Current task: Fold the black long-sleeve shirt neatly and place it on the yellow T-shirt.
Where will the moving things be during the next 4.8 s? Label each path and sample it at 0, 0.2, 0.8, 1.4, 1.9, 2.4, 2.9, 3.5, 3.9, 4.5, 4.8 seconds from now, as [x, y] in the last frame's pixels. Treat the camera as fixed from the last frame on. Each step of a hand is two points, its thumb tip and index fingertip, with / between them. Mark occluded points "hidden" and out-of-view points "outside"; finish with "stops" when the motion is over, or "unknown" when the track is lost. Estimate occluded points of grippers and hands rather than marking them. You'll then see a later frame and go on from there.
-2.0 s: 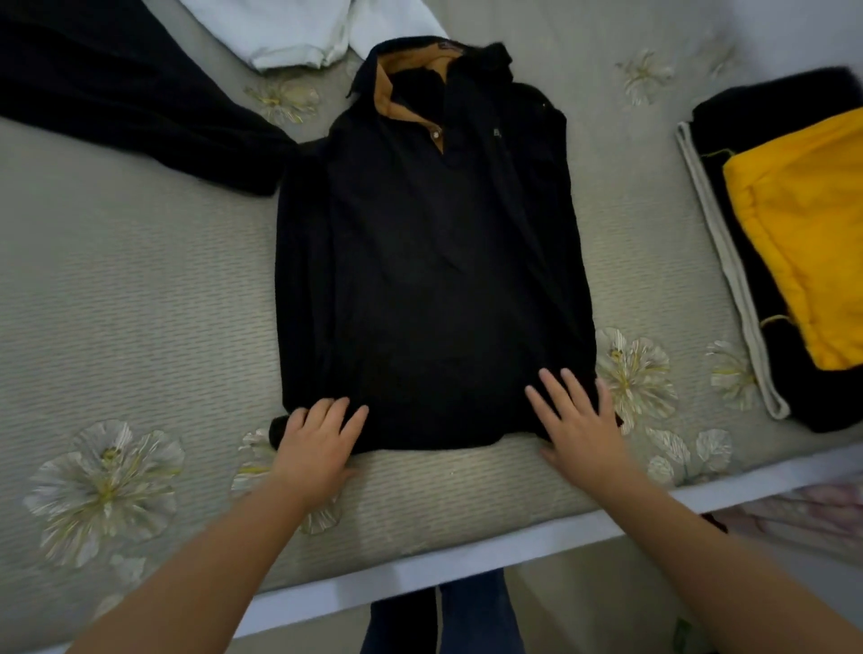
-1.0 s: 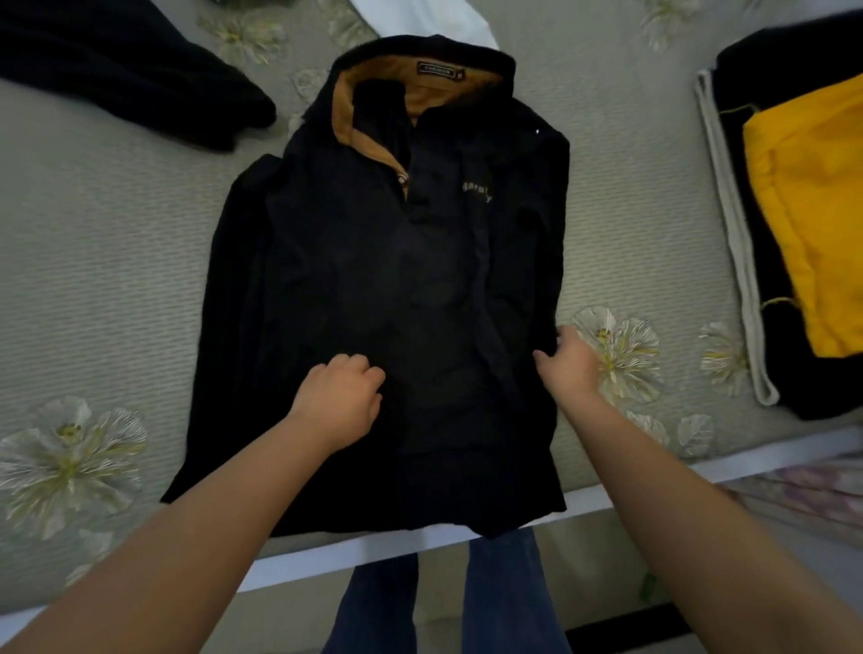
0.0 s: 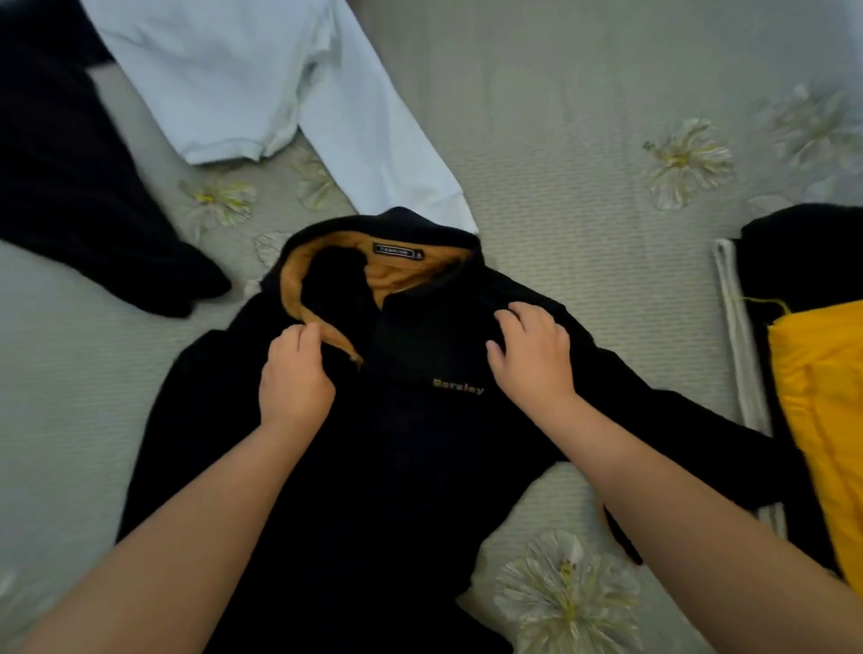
black long-sleeve shirt with orange-lined collar: [371, 492] [361, 462] [366, 364] [359, 396] [377, 378] [381, 385] [350, 425] [382, 504] [374, 521] [400, 482] [406, 542]
left hand: [308, 363]/[312, 325] [281, 319]/[259, 274] [290, 164]/[294, 162] [431, 372]/[401, 319] [449, 386]/[424, 323] [313, 614]/[285, 524] [154, 618]/[174, 596] outside [336, 608]/[360, 559] [480, 500]/[470, 441] [378, 483]/[365, 429]
right hand: [489, 340]/[499, 307] [477, 296]/[492, 272] [570, 187]/[567, 186] [554, 289]/[563, 298] [573, 319]/[593, 300] outside/[476, 573] outside outside [607, 653]/[636, 633] [710, 456]/[727, 432] [567, 357]/[585, 304]

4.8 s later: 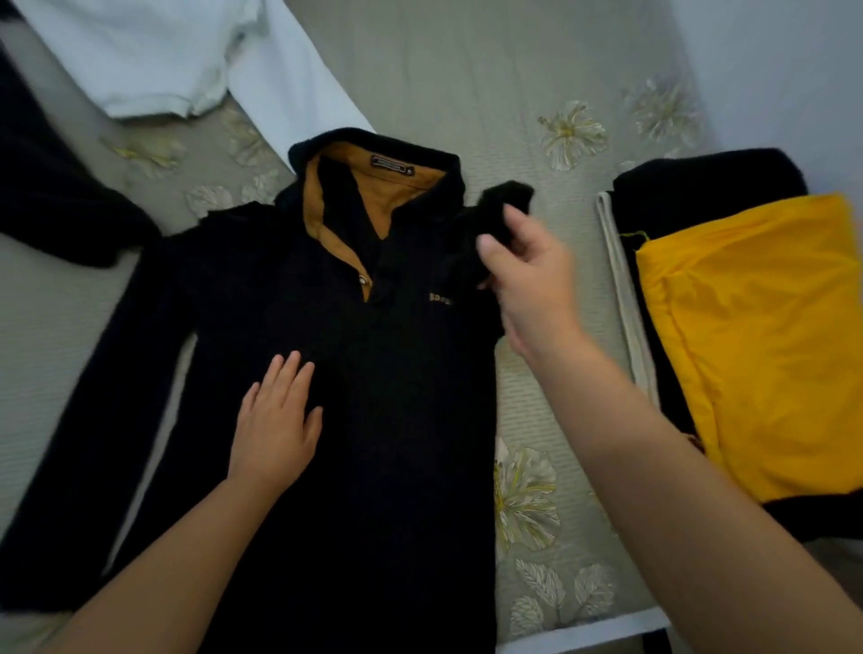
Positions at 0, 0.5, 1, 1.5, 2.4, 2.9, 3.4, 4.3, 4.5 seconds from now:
black long-sleeve shirt with orange-lined collar: [344, 418] [337, 420] [341, 394] [343, 376] [345, 356] [344, 390] [350, 396] [239, 420] [235, 392]
left hand: [319, 402]/[304, 355] [254, 385]/[229, 338] [187, 294]/[200, 289] [219, 272]/[219, 276] [257, 241]/[250, 219] [199, 313]/[232, 287] [192, 307]/[204, 284] outside outside
right hand: [472, 241]/[486, 206] [428, 347]/[440, 301] [514, 353]/[494, 319] [502, 246]/[497, 245] [462, 278]/[484, 248] [537, 357]/[492, 321] [513, 358]/[468, 317] [221, 397]/[199, 359] [183, 367]/[183, 313]

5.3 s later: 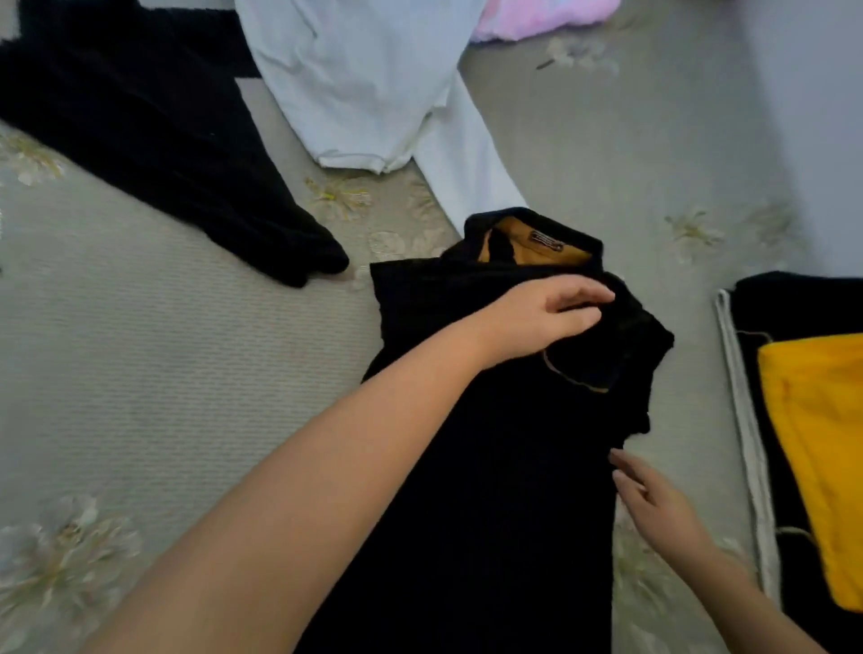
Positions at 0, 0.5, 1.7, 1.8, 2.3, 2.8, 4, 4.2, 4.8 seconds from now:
black long-sleeve shirt with orange-lined collar: [506, 458] [490, 445] [498, 432] [505, 427] [493, 426] [481, 432] [492, 430] stops
left hand: [585, 315]/[600, 300] [415, 364]/[410, 334] [418, 266]/[406, 281] [407, 260]/[390, 274] [452, 356]/[444, 338] [397, 354]/[382, 361] [491, 343]/[460, 329] [469, 353]/[437, 321] [436, 505]/[422, 458]
right hand: [610, 475]/[603, 454] [600, 429]/[614, 398] [654, 410]/[649, 405] [674, 388]/[651, 391] [601, 387]/[622, 360] [671, 402]/[646, 389] [593, 367]/[602, 351] [590, 381]/[601, 368] [534, 590]/[555, 548]

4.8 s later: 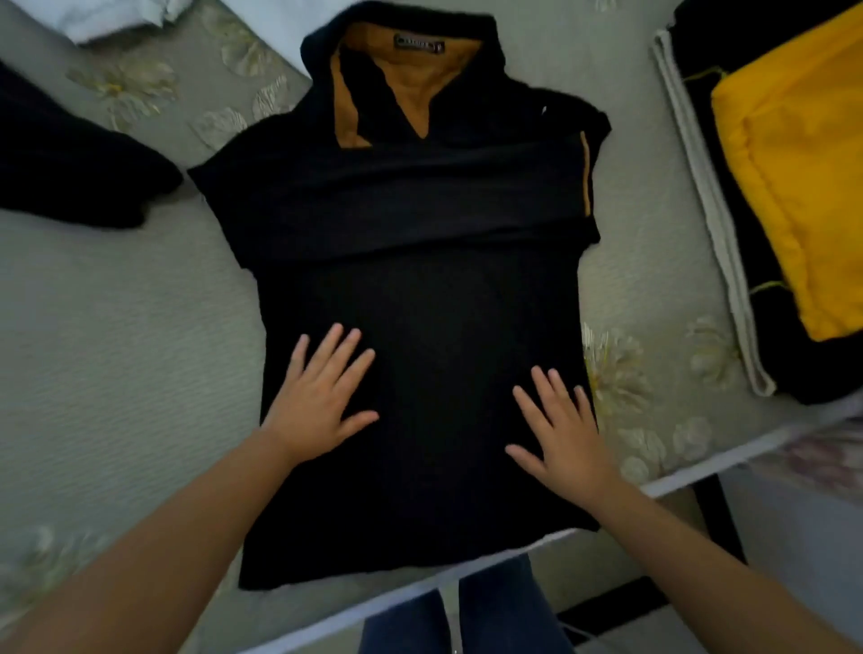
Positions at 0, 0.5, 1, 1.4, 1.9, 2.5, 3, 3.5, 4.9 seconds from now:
black long-sleeve shirt with orange-lined collar: [421, 303] [421, 303] [424, 321] [424, 425] [428, 356] [425, 256] [419, 256] [424, 255] [520, 285]
left hand: [384, 401]/[359, 360] [337, 582]/[325, 513] [258, 588]/[311, 521] outside/[302, 618] [236, 352]/[264, 273] [262, 107]/[236, 40] [366, 195]/[349, 172] [397, 147]/[392, 102] [397, 291]/[427, 262]
right hand: [507, 439]/[522, 392] [571, 515]/[531, 471] [590, 541]/[557, 503] [625, 642]/[584, 580] [646, 358]/[664, 283] [599, 130]/[625, 88] [472, 172]/[471, 134] [562, 243]/[600, 218] [546, 403]/[530, 379]

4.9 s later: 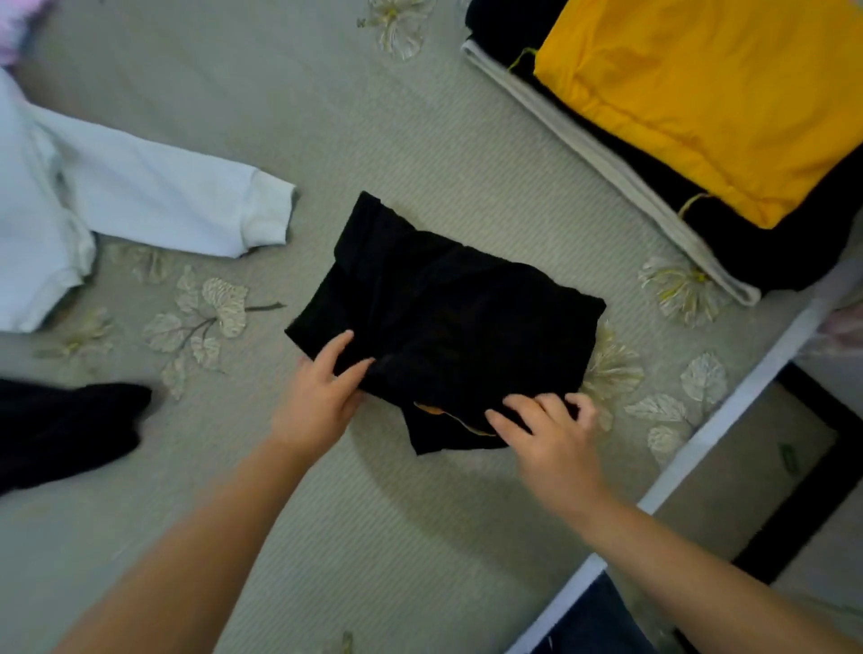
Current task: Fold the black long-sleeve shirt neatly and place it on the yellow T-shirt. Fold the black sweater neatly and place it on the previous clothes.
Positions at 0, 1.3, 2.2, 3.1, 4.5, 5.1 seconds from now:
black long-sleeve shirt with orange-lined collar: [452, 330] [478, 327] outside [780, 2] hidden hidden
black sweater: [54, 432] [54, 432] [54, 432] [54, 432] [54, 432] outside
left hand: [349, 394]/[363, 355] [438, 376]/[462, 329] outside [606, 163]/[604, 124] outside outside
right hand: [523, 430]/[498, 415] [571, 393]/[539, 332] outside [673, 184]/[679, 138] [38, 588]/[17, 532] [101, 538]/[101, 523]

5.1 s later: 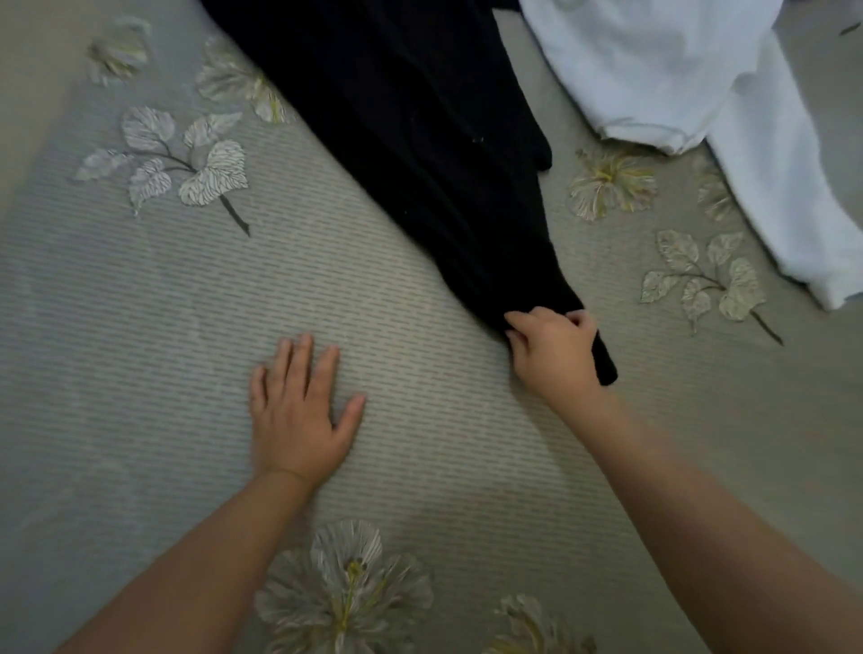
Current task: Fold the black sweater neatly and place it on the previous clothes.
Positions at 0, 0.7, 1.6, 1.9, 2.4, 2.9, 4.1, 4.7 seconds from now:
black sweater: [411, 121] [400, 487] [351, 426] [312, 495] [290, 558] [284, 622] outside outside
left hand: [361, 393]/[328, 348] [452, 614]/[432, 646] [273, 431]/[258, 472] [58, 584]/[58, 624] [136, 527]/[138, 516] outside/[211, 574] [568, 580]/[573, 550] [697, 507]/[664, 478]
right hand: [512, 327]/[503, 311] [653, 604]/[638, 581] [448, 583]/[439, 550] outside [447, 515]/[460, 503] [283, 539]/[274, 585] [625, 627]/[635, 622] outside

